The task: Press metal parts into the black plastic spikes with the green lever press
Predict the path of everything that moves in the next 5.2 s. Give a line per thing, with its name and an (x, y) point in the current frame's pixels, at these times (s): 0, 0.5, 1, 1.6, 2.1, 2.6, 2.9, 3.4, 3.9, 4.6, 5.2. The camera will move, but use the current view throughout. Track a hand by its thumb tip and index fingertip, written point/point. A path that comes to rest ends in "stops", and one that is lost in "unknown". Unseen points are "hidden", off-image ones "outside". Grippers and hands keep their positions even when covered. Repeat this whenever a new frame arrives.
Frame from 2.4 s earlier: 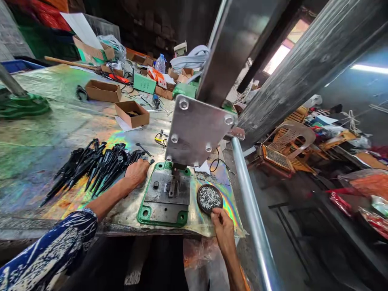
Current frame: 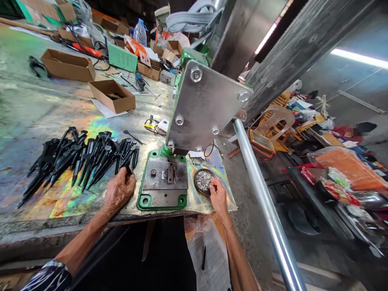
black plastic spike: hidden (128, 170) (120, 174) (168, 205) (161, 211) (157, 211) (156, 212) (150, 208) (147, 210) (146, 211) (148, 208)
left hand: (131, 176)/(131, 179) (132, 176)/(129, 180) (130, 177)/(128, 177) (179, 211)/(177, 218) (171, 221)/(170, 225) (167, 218)/(166, 224) (165, 217)/(164, 226) (159, 213)/(160, 218) (149, 209)/(155, 208) (149, 210)/(153, 211) (151, 211)/(155, 214)
right hand: (209, 182)/(209, 181) (211, 182)/(210, 182) (213, 181)/(212, 181) (183, 209)/(181, 205) (173, 220)/(172, 217) (169, 216)/(170, 209) (167, 216)/(165, 215) (178, 208)/(176, 213) (162, 226)/(160, 220) (159, 229)/(160, 218) (162, 224)/(164, 216)

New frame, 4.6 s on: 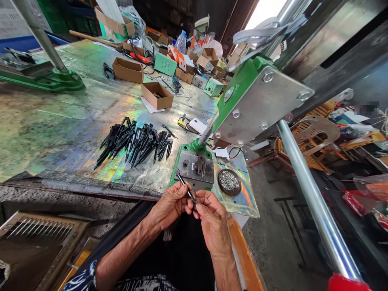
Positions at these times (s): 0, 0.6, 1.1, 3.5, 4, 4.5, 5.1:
steel press lever with red knob: (315, 196) (315, 196) (315, 196) (270, 178) (266, 175) stops
black plastic spike: (187, 188) (186, 186) (188, 176) (208, 157) stops
left hand: (190, 187)/(190, 190) (191, 189)/(191, 193) (199, 181)/(195, 184) (199, 164)/(203, 162) stops
right hand: (198, 203)/(197, 196) (198, 202)/(198, 196) (200, 187)/(201, 184) (244, 197)/(247, 196) (233, 193)/(236, 196) (233, 186)/(239, 188) (235, 188)/(240, 190)

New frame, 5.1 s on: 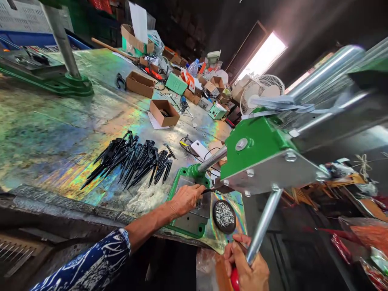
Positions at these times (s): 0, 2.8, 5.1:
steel press lever with red knob: (264, 226) (324, 281) (324, 281)
black plastic spike: (207, 191) (203, 189) (163, 195)
left hand: (201, 196)/(203, 195) (195, 191)/(201, 187) (169, 173)/(167, 174)

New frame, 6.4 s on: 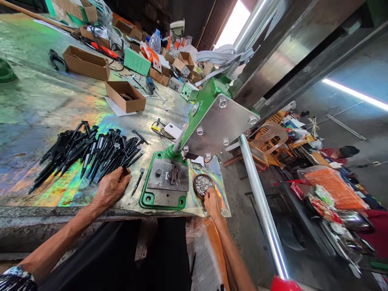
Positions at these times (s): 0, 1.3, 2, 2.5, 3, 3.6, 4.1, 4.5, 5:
black plastic spike: (124, 172) (159, 195) (151, 194) (151, 195) (151, 193) (164, 178) (169, 161) (172, 161) (175, 163)
left hand: (130, 177)/(129, 175) (167, 199)/(167, 199) (158, 195)/(156, 194) (158, 197)/(158, 196) (159, 198)/(159, 197) (169, 182)/(170, 183) (170, 168)/(173, 168) stops
right hand: (204, 190)/(206, 193) (175, 204)/(172, 211) (171, 203)/(169, 203) (168, 206)/(170, 197) (168, 206)/(171, 196) (173, 189)/(175, 184) (217, 199)/(216, 194) (274, 209)/(250, 203) (269, 219)/(249, 205)

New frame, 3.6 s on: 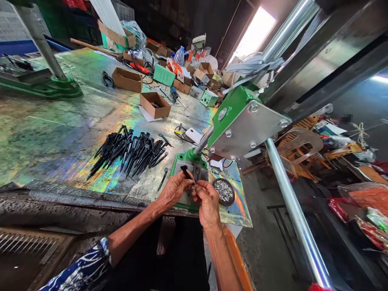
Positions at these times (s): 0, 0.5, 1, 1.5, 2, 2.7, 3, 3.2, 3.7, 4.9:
steel press lever with red knob: (296, 210) (296, 210) (296, 209) (293, 207) (274, 196) (254, 184) (253, 182) (252, 183) (253, 181) (258, 187)
black plastic spike: (189, 176) (192, 162) (194, 162) (196, 164) (204, 167) (204, 167) (205, 168) (204, 168) (205, 167) (201, 167)
left hand: (193, 180)/(194, 182) (193, 169)/(195, 169) (193, 169)/(195, 170) (194, 171)/(196, 170) (195, 175)/(199, 172) (195, 174)/(199, 172) (195, 175)/(199, 173) (195, 174)/(199, 172) (195, 174)/(199, 172) (192, 176)/(198, 172)
right hand: (196, 187)/(198, 183) (242, 200)/(241, 195) (308, 215)/(279, 206) (302, 225)/(277, 209) unknown

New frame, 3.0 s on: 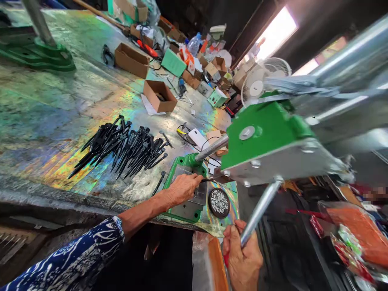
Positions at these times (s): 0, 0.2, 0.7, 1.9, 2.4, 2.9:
black plastic spike: (205, 180) (204, 181) (205, 179) (200, 180) (192, 177) (150, 180)
left hand: (193, 187)/(198, 184) (193, 186)/(197, 184) (193, 186)/(197, 183) (190, 188)/(196, 183) (189, 183)/(190, 182) (163, 180)/(158, 182)
right hand: (230, 226)/(234, 225) (232, 227)/(233, 226) (233, 229)/(235, 227) (243, 249)/(243, 237) (240, 248)/(243, 237) (240, 252)/(242, 237)

